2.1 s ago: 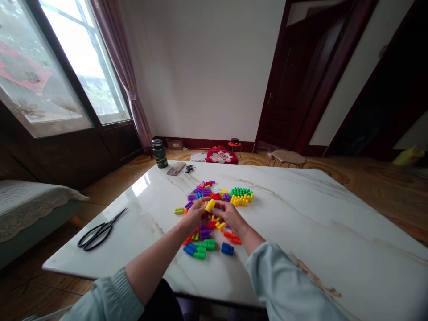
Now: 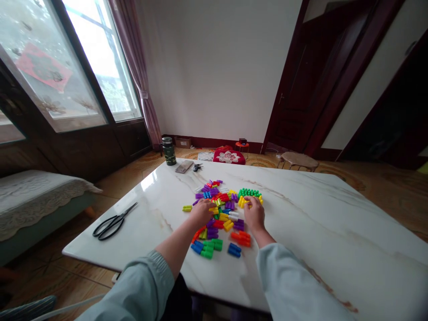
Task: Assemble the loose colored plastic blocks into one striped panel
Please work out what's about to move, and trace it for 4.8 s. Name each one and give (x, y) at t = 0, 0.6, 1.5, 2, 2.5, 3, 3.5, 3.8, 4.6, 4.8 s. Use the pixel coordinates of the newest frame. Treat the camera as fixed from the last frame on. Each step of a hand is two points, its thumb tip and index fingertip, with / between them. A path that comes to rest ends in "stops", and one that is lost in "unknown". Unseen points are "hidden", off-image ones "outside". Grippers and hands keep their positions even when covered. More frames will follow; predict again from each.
yellow plastic block: (228, 226) (230, 215) (232, 199) (228, 199) (222, 205) (255, 210) (249, 208) (249, 209) (257, 208) (254, 205)
yellow plastic block: (214, 210) (213, 210) (212, 209) (214, 201) stops
left hand: (210, 213)/(216, 206) (210, 216)/(215, 213) (215, 202)/(215, 204) (223, 203)/(220, 202) (221, 200)/(219, 202) (223, 202)/(218, 205) stops
right hand: (248, 205)/(243, 200) (226, 228)/(219, 213) (228, 198)/(231, 200) (227, 200)/(227, 200) (218, 209)/(220, 203) (254, 213)/(254, 210) (250, 212)/(249, 216) (250, 213)/(252, 208) (258, 211)/(258, 207) (256, 212)/(255, 209)

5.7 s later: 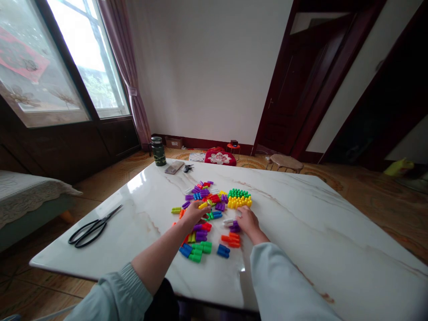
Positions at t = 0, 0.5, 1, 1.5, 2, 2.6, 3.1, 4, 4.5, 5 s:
yellow plastic block: (203, 205) (206, 210) (208, 212) (251, 204) (247, 208) (244, 206) stops
yellow plastic block: hidden hidden (203, 217) (206, 217) (206, 218) (204, 216) (209, 209) (250, 209) (253, 208) (253, 206)
left hand: (215, 206)/(210, 208) (214, 201)/(213, 206) (209, 197)/(215, 206) (213, 208)/(211, 208) (213, 208)/(211, 208) (210, 199)/(211, 206) (206, 193)/(215, 198) (214, 212)/(214, 206) (212, 211)/(213, 207) (203, 206)/(203, 200)
right hand: (239, 217)/(236, 209) (239, 214)/(235, 208) (213, 216)/(207, 207) (249, 206)/(247, 202) (253, 215)/(249, 213) (245, 214)/(240, 208) (208, 214)/(208, 212) (252, 212)/(250, 208) (259, 213)/(257, 207) (256, 216)/(251, 213)

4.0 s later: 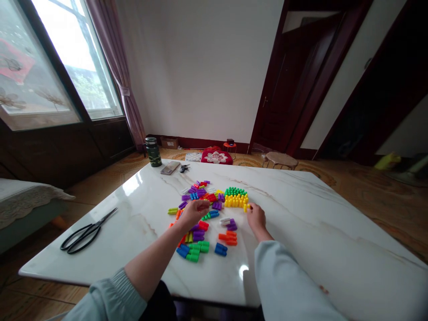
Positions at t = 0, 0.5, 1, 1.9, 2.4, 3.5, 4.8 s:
blue plastic block: (221, 250) (221, 250) (221, 250) (221, 250) (221, 250) (219, 249) (206, 235)
orange plastic block: (228, 238) (228, 238) (228, 238) (228, 238) (228, 238) (221, 241) (204, 223)
purple plastic block: (231, 225) (231, 225) (231, 225) (231, 225) (232, 226) (212, 216) hidden
left hand: (210, 211)/(211, 205) (209, 210)/(209, 206) (200, 206)/(199, 200) (188, 222)/(191, 219) (178, 227)/(180, 222) (193, 214)/(193, 201) (198, 222)/(199, 209)
right hand: (248, 209)/(246, 205) (256, 210)/(253, 205) (252, 213)/(248, 210) (248, 205)/(244, 200) (233, 221)/(229, 213) (223, 255)/(223, 234) (208, 208)/(209, 205)

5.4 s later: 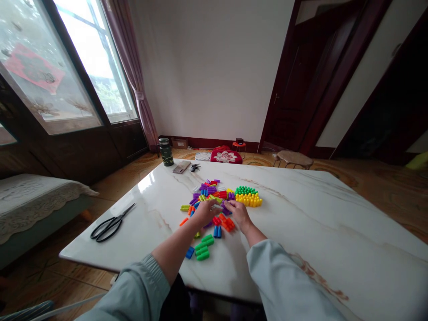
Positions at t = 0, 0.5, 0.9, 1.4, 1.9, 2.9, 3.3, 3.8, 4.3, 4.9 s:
purple plastic block: (227, 206) (246, 205) (228, 207) (242, 208) (241, 204) stops
purple plastic block: hidden hidden hidden hidden hidden hidden (216, 201) (220, 204) (251, 210) (249, 206)
purple plastic block: hidden hidden hidden hidden hidden (210, 217) (210, 205) (212, 210) (207, 200) (207, 201)
left hand: (219, 209)/(219, 208) (210, 204)/(208, 193) (222, 212)/(224, 213) (218, 210)/(221, 209) (214, 209)/(217, 209) (208, 223)/(211, 215) (210, 199)/(213, 202) (221, 206)/(220, 202) (216, 202)/(212, 198) (216, 204)/(212, 200)
right hand: (225, 200)/(225, 207) (247, 203)/(247, 204) (229, 207)/(226, 204) (245, 210)/(244, 208) (243, 206)/(244, 204) (227, 208)/(223, 209) (219, 204)/(218, 201) (222, 202)/(221, 201) (257, 208)/(253, 205) (254, 215)/(249, 212)

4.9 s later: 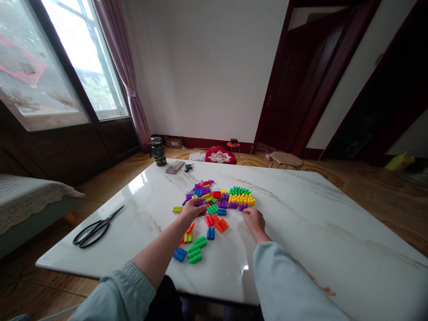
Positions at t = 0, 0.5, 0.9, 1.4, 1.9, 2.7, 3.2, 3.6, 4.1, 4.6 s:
purple plastic block: (200, 202) (204, 206) (210, 206) (216, 208) (252, 203) (252, 206) stops
left hand: (209, 205)/(205, 201) (206, 211)/(207, 200) (213, 211)/(211, 198) (215, 206)/(210, 194) (213, 204)/(210, 200) (206, 205)/(204, 200) (187, 208)/(186, 199) (197, 210)/(198, 201) (197, 195)/(201, 185) (205, 196)/(211, 190)
right hand: (247, 216)/(242, 213) (245, 214)/(241, 210) (215, 205)/(213, 202) (217, 202)/(212, 207) (244, 200)/(247, 201) (252, 211)/(252, 212) (247, 204)/(246, 205) (228, 206)/(226, 208) (231, 220)/(232, 223) (231, 220)/(231, 223)

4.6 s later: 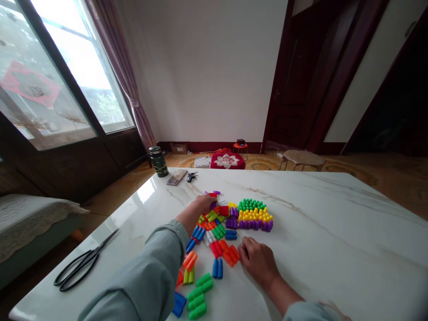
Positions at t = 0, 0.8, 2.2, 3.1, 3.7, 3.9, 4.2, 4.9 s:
bunch of purple plastic blocks: (213, 205) (208, 233) (211, 257) stops
purple plastic block: hidden hidden hidden hidden (204, 196) (203, 194) (230, 218) (230, 218)
left hand: (210, 212)/(216, 203) (206, 242)/(215, 233) (227, 215)/(227, 213) (220, 199)/(223, 195) (203, 205)/(204, 195) (206, 201)/(206, 196) (212, 194)/(214, 190) (204, 194)/(208, 193)

